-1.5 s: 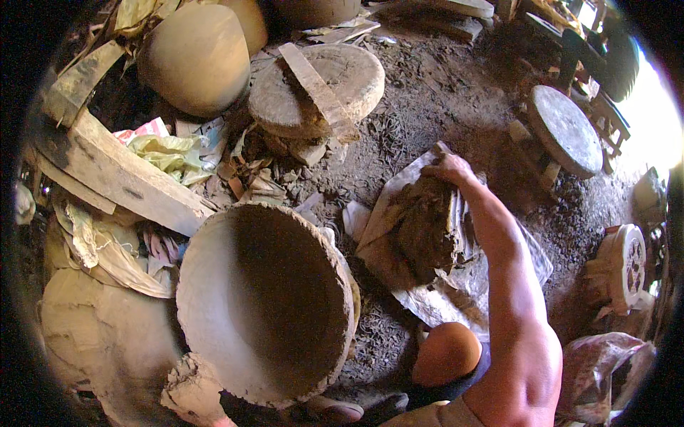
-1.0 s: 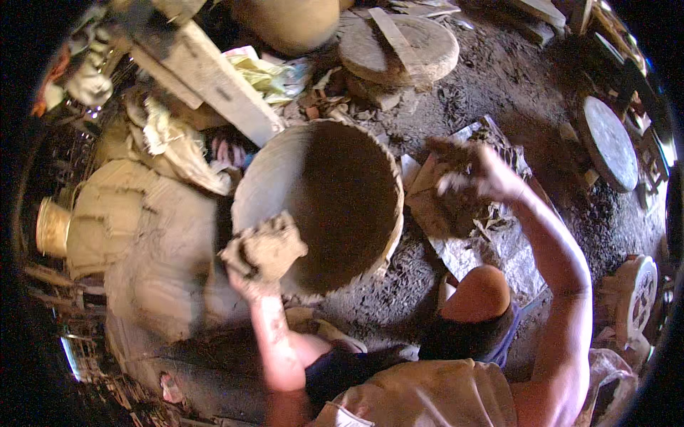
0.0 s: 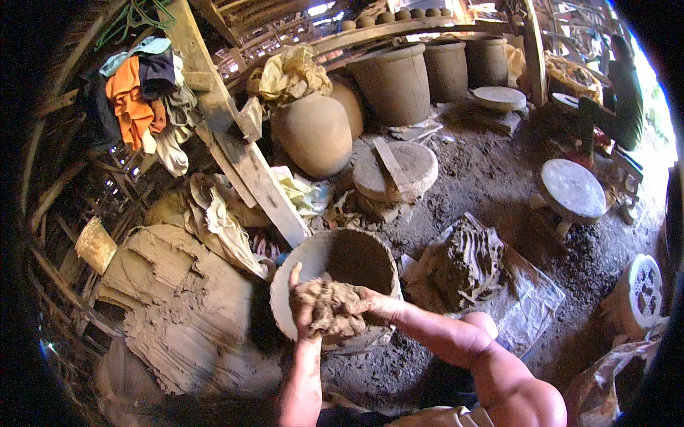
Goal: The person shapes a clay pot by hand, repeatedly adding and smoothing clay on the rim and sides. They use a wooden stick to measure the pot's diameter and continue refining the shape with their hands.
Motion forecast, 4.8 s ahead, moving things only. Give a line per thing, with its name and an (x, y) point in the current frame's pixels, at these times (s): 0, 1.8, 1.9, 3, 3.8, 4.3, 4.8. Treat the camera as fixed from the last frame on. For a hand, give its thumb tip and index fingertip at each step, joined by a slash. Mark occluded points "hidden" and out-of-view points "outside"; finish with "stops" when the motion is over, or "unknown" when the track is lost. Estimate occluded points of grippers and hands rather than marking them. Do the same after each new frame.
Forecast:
wet clay lump: (331, 306) (326, 288) (324, 291) (322, 291) (326, 293) (332, 297) (340, 302)
left hand: (315, 294)/(299, 269) (316, 290)/(305, 271) (320, 290)/(308, 273) (301, 281)/(316, 278) (308, 283)/(294, 256) (305, 274)/(299, 251) (334, 274)/(300, 242)
right hand: (348, 310)/(326, 291) (345, 316)/(329, 299) (340, 320)/(330, 298) (337, 324)/(340, 276) (343, 327)/(330, 286) (348, 331)/(334, 285) (358, 324)/(344, 283)

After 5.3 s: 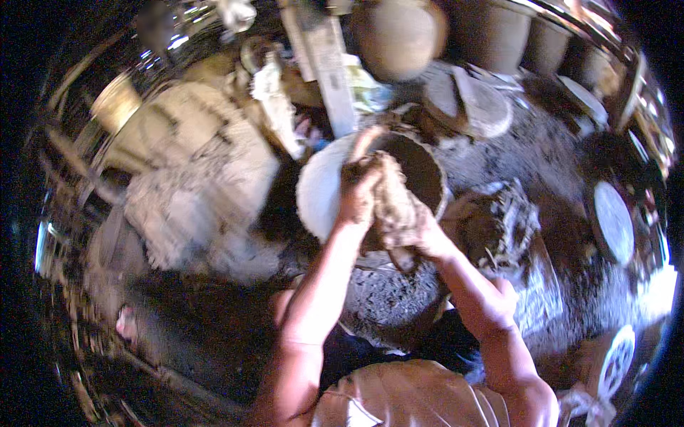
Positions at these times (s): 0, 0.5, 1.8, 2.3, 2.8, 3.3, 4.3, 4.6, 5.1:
wet clay lump: (392, 205) (388, 202) (411, 217) (398, 181) (529, 287) (533, 270) stops
wet clay lump: hidden hidden hidden hidden hidden hidden hidden (506, 224) (367, 202)
left hand: (395, 166)/(379, 132) (386, 162)/(384, 141) (414, 169)/(419, 155) (295, 141)/(329, 101) (243, 194)/(253, 184) (352, 214)/(354, 187) (420, 234)/(419, 208) (454, 203)/(456, 203) (364, 174)/(367, 169)
right hand: (392, 239)/(393, 194) (385, 241)/(382, 196) (404, 232)/(396, 180) (399, 212)/(416, 166) (546, 249)/(561, 245) (529, 252)/(543, 235) (512, 255)/(517, 250) (496, 228)/(507, 212) (496, 235)/(507, 211)

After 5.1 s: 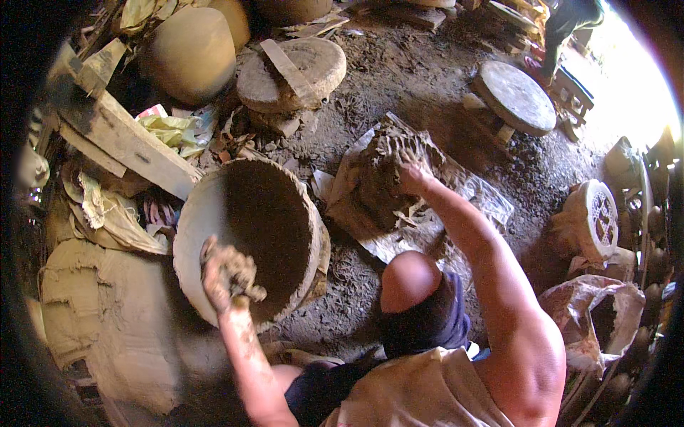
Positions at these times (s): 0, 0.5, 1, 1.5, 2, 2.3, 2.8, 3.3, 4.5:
wet clay lump: (235, 272) (209, 284) (211, 276) (252, 264) (215, 281) (219, 283) (264, 256) (235, 290) (240, 288)
left hand: (211, 251)/(213, 237) (180, 287)/(190, 270) (172, 272)/(195, 252) (209, 247)/(230, 238) (179, 280)/(194, 267) (176, 292)/(193, 270) (219, 249)/(231, 221) (191, 287)/(205, 268) (193, 295)/(184, 263)
right hand: (396, 186)/(394, 154) (392, 177)/(397, 177) (412, 162)/(417, 146) (384, 190)/(377, 166) (407, 200)/(404, 184) (415, 195)/(419, 186) (259, 254)/(261, 210) (388, 184)/(387, 169) (261, 265)/(241, 246)

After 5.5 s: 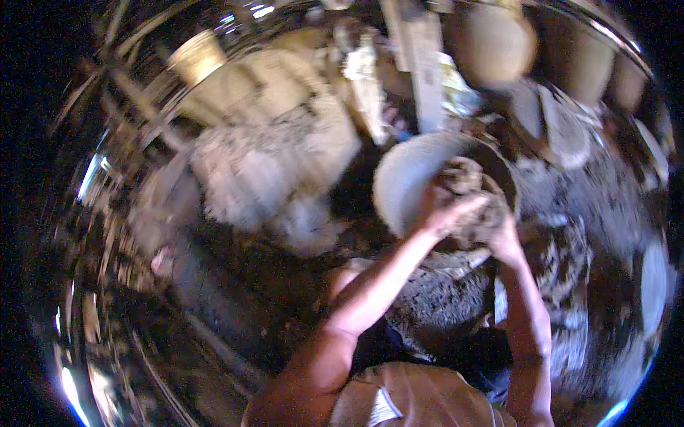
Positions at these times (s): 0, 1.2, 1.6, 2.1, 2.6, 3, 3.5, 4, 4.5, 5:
wet clay lump: (470, 203) (449, 187) (447, 190) (439, 184) (445, 175) (446, 181) (446, 179) (448, 185) (448, 194) (449, 199)
left hand: (480, 193)/(476, 181) (452, 185)/(447, 168) (446, 185)/(438, 156) (440, 190)/(437, 166) (447, 183)/(440, 158) (445, 173)/(444, 160) (432, 156)/(442, 154) (436, 158)/(438, 147) (439, 158)/(430, 137) (453, 166)/(439, 138)
right hand: (466, 227)/(484, 182) (454, 227)/(463, 195) (470, 227)/(456, 198) (458, 231)/(453, 205) (447, 239)/(450, 208) (441, 234)/(459, 196) (444, 234)/(468, 189) (447, 235)/(467, 191) (444, 241)/(463, 192) (444, 241)/(465, 187)

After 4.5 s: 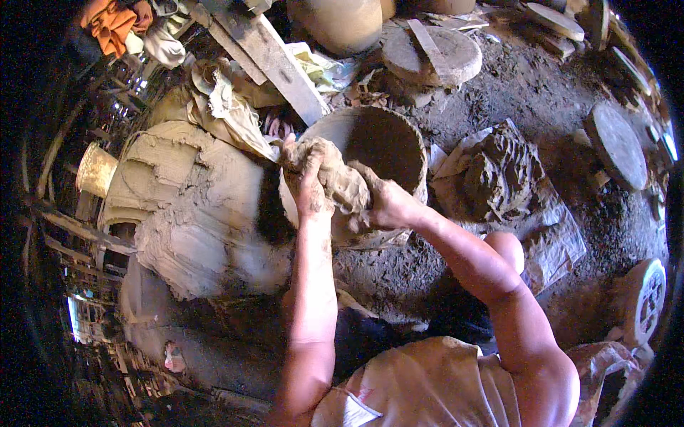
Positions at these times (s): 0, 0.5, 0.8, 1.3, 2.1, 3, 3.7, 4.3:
wet clay lump: (337, 179) (334, 186) (340, 186) (353, 190) (353, 197) (396, 206) (540, 260) hidden
left hand: (306, 154)/(296, 137) (320, 155)/(300, 135) (303, 150)/(291, 130) (323, 151)/(301, 126) (327, 150)/(331, 144) (254, 115)/(280, 114) (243, 202)/(255, 198) (246, 203)/(256, 199)
right hand: (356, 225)/(354, 169) (353, 227)/(351, 164) (349, 222)/(343, 171) (349, 217)/(344, 169) (350, 228)/(350, 161) (356, 206)/(369, 183) (555, 220)/(557, 232) (514, 171)/(521, 145)

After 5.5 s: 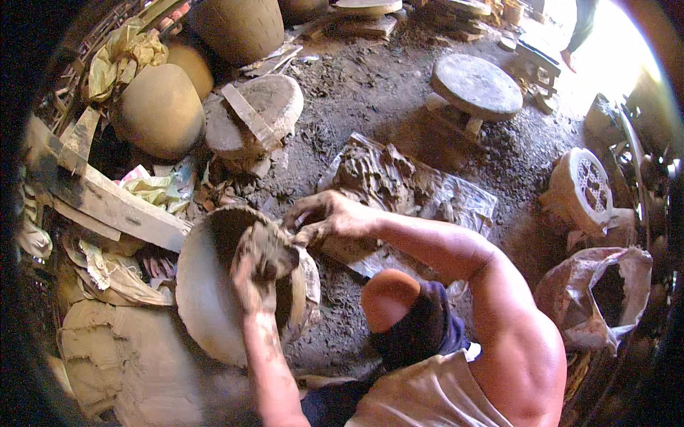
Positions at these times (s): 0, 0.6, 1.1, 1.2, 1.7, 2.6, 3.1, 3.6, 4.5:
wet clay lump: (267, 250) (214, 313) (204, 354) (203, 353) (257, 305) (212, 349) (214, 348) (235, 327) (227, 332)
left hand: (243, 252)/(251, 233) (197, 310)/(201, 300) (172, 358)/(181, 334) (174, 363)/(182, 339) (218, 316)/(235, 288) (180, 360)/(189, 339) (187, 358)/(193, 338) (211, 324)/(205, 311) (212, 330)/(183, 306)
right hand: (308, 236)/(296, 217) (396, 168)/(393, 160) (410, 175)/(414, 171) (409, 185)/(413, 180) (250, 303)/(247, 256) (356, 174)/(361, 165) (365, 188)/(358, 175) (222, 307)/(214, 278) (256, 352)/(223, 307)

